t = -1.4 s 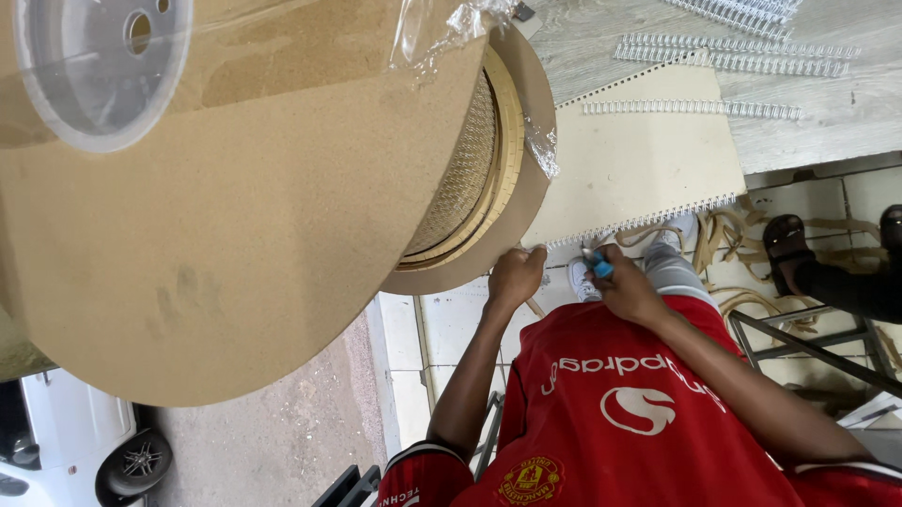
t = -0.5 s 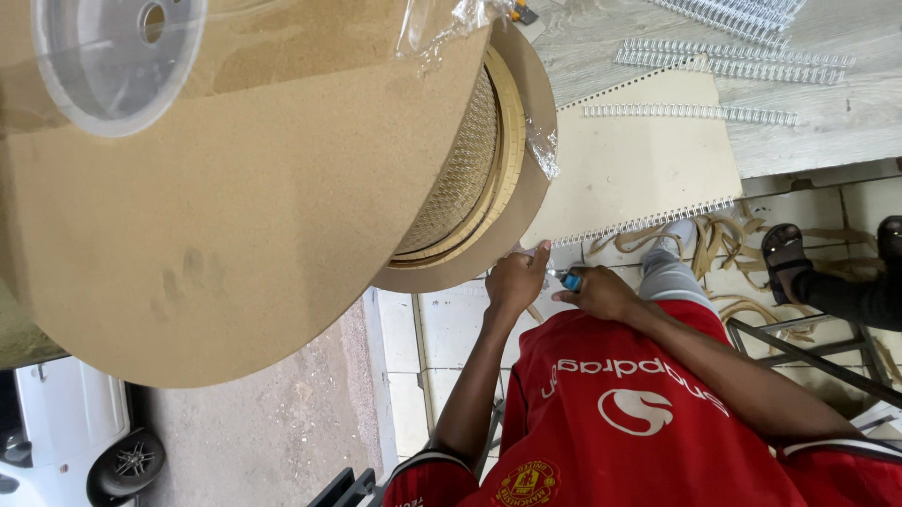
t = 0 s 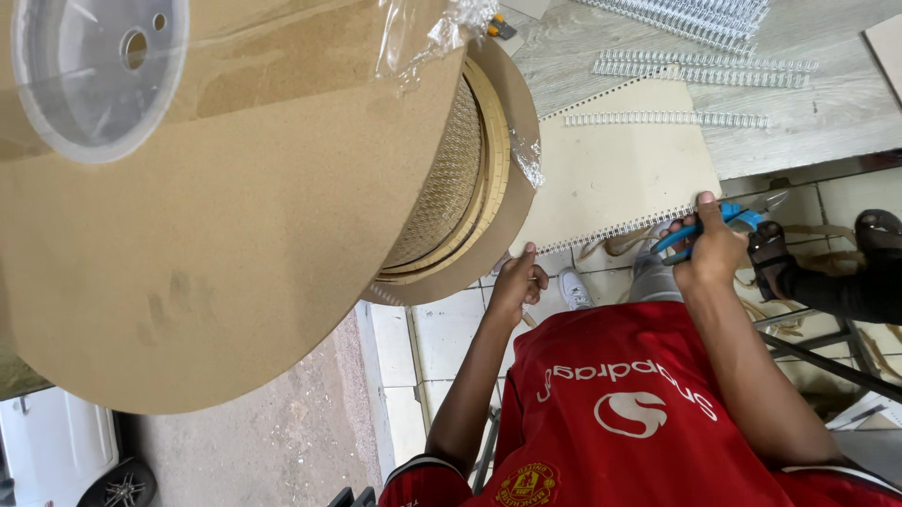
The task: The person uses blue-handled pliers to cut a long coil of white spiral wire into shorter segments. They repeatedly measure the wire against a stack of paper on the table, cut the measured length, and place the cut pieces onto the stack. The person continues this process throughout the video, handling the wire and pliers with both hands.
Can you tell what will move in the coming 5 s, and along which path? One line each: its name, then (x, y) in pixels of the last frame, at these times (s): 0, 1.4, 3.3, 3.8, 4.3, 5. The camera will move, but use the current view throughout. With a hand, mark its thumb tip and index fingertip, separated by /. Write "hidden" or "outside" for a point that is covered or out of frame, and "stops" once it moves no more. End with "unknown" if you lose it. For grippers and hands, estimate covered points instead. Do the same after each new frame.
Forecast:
blue-handled pliers: (719, 223) (608, 267) (656, 291) (769, 353) (766, 338) (653, 254)
long white spiral wire coil: (493, 270) (492, 279) hidden hidden hidden (595, 273)
short white spiral wire segment: (620, 230) (655, 130) stops
left hand: (532, 242)/(546, 253) (577, 235)/(587, 225) unknown
right hand: (702, 193)/(697, 211) (593, 285)/(601, 282) (629, 278)/(623, 288) (734, 339)/(728, 356) (728, 344)/(719, 351) (618, 261)/(628, 252)

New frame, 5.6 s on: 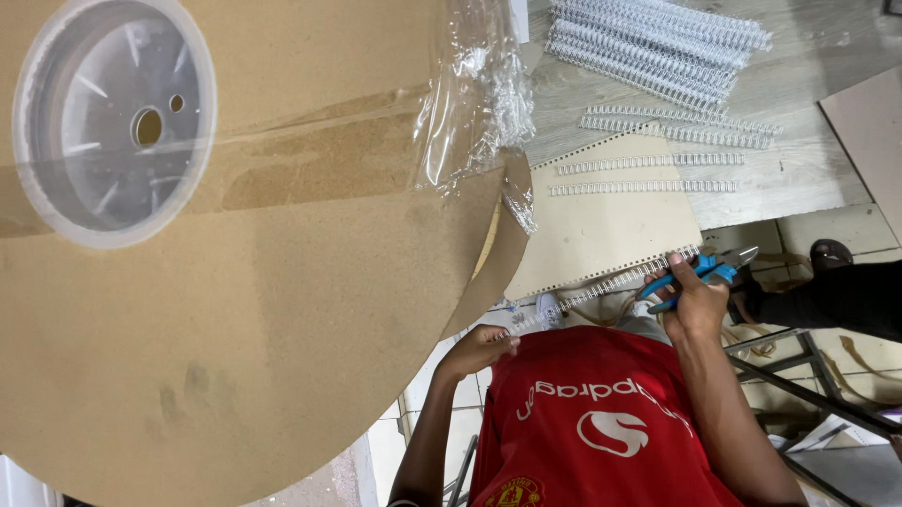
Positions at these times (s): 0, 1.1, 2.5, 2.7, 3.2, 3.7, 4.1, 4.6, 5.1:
blue-handled pliers: (700, 273) (708, 266) (702, 266) (700, 266) (689, 288) (614, 320) (675, 288) (680, 274) (674, 272)
left hand: (518, 340)/(514, 357) (521, 302)/(510, 338) (522, 298)/(508, 330) (522, 301)/(505, 330) (529, 310)/(510, 338) (527, 307)/(520, 338) (528, 315)/(519, 343) (518, 302)/(513, 336) (525, 300)/(517, 333)
right hand: (671, 257)/(677, 261) (694, 242)/(700, 256) (680, 244)/(692, 258) (676, 243)/(695, 261) (662, 272)/(680, 268) (595, 309)/(601, 295) (672, 263)/(660, 275) (665, 249)/(664, 259) (650, 251)/(655, 258)

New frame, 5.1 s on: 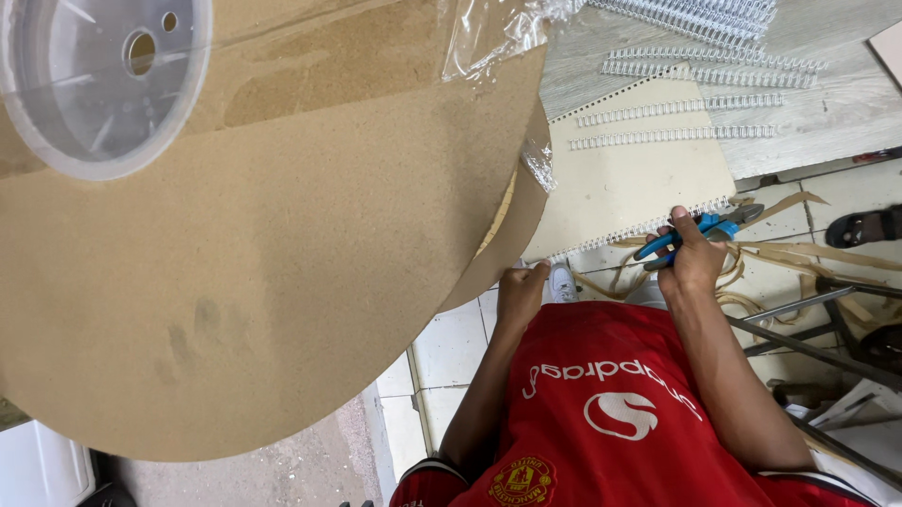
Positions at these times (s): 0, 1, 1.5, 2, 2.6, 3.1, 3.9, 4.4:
blue-handled pliers: (703, 230) (571, 274) (632, 261) (717, 227) (778, 229) (644, 281) (732, 225) (706, 249)
long white spiral wire coil: (613, 237) (547, 293) (551, 298) (557, 297) (579, 279) (570, 264) (612, 242) (622, 237)
short white spiral wire segment: hidden (645, 226) (644, 226) (643, 231) (671, 236) (684, 135) stops
left hand: (545, 263)/(538, 296) (546, 263)/(552, 268) (556, 254)/(555, 273) (555, 258)/(557, 262) (587, 250)/(591, 237) (636, 243)/(656, 280) (534, 282)/(519, 310) (544, 271)/(530, 300)
right hand: (678, 208)/(683, 216) (576, 292)/(574, 274) (604, 272)/(614, 276) (715, 193)/(707, 211) (755, 202)/(760, 215) (617, 299)/(617, 306) (707, 207)/(716, 218) (695, 225)/(687, 237)

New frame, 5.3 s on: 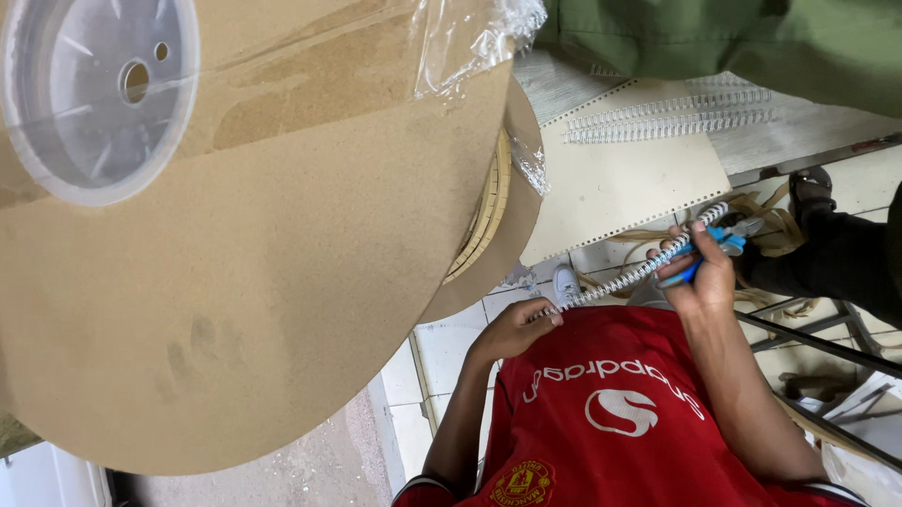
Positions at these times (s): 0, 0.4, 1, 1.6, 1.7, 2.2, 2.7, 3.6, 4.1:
blue-handled pliers: (715, 248) (716, 224) (708, 224) (600, 282) (586, 285) (573, 276) (572, 279) (712, 237) (725, 224)
long white spiral wire coil: (627, 277) (616, 246) (617, 236) (576, 256) (573, 257) (556, 268) (546, 297) (557, 306) (553, 301)
left hand: (558, 312)/(564, 323) (539, 286)/(536, 310) (546, 262)/(548, 292) (545, 262)/(561, 273) (546, 264)/(556, 268) (542, 262)/(550, 273) (530, 258)/(555, 273) (561, 265)/(559, 268) (555, 260)/(556, 260)
right hand: (699, 225)/(686, 228) (695, 200)/(699, 213) (688, 201)/(692, 212) (594, 301)/(593, 286) (587, 301)/(587, 285) (580, 295)/(575, 277) (579, 299)/(572, 283) (694, 212)/(684, 230) (713, 195)/(708, 208)

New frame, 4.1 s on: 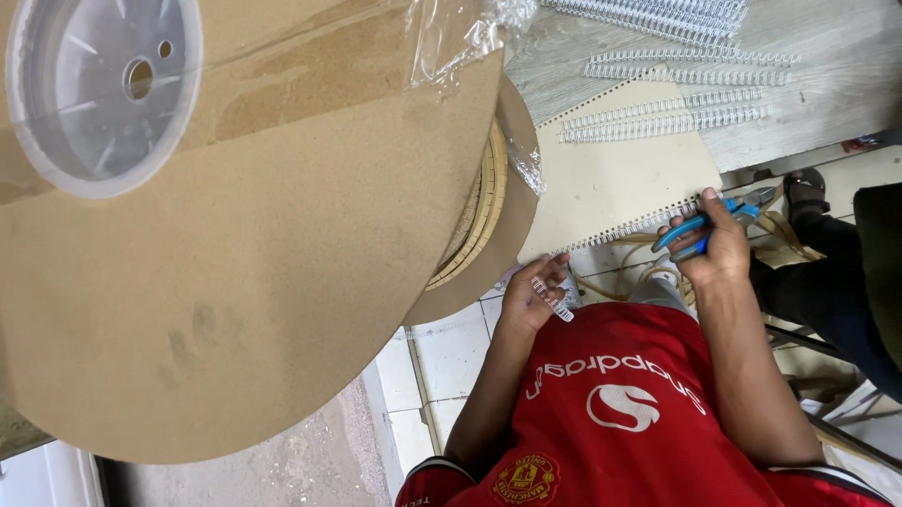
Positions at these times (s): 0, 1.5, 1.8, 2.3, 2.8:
blue-handled pliers: (717, 220) (764, 180) (727, 187) (727, 217) (717, 217)
long white spiral wire coil: (550, 299) (552, 243) (572, 248) (625, 253) (599, 242)
short white spiral wire segment: (634, 225) (649, 143) (650, 134) stops
left hand: (551, 258)/(552, 258) (592, 153)/(580, 132) (610, 167)/(620, 173) (577, 314)/(574, 321) (527, 284)/(529, 294)
right hand: (705, 191)/(700, 205) (743, 160)/(723, 160) (686, 194)/(683, 182) (692, 199)/(702, 201) (696, 199)/(696, 205)

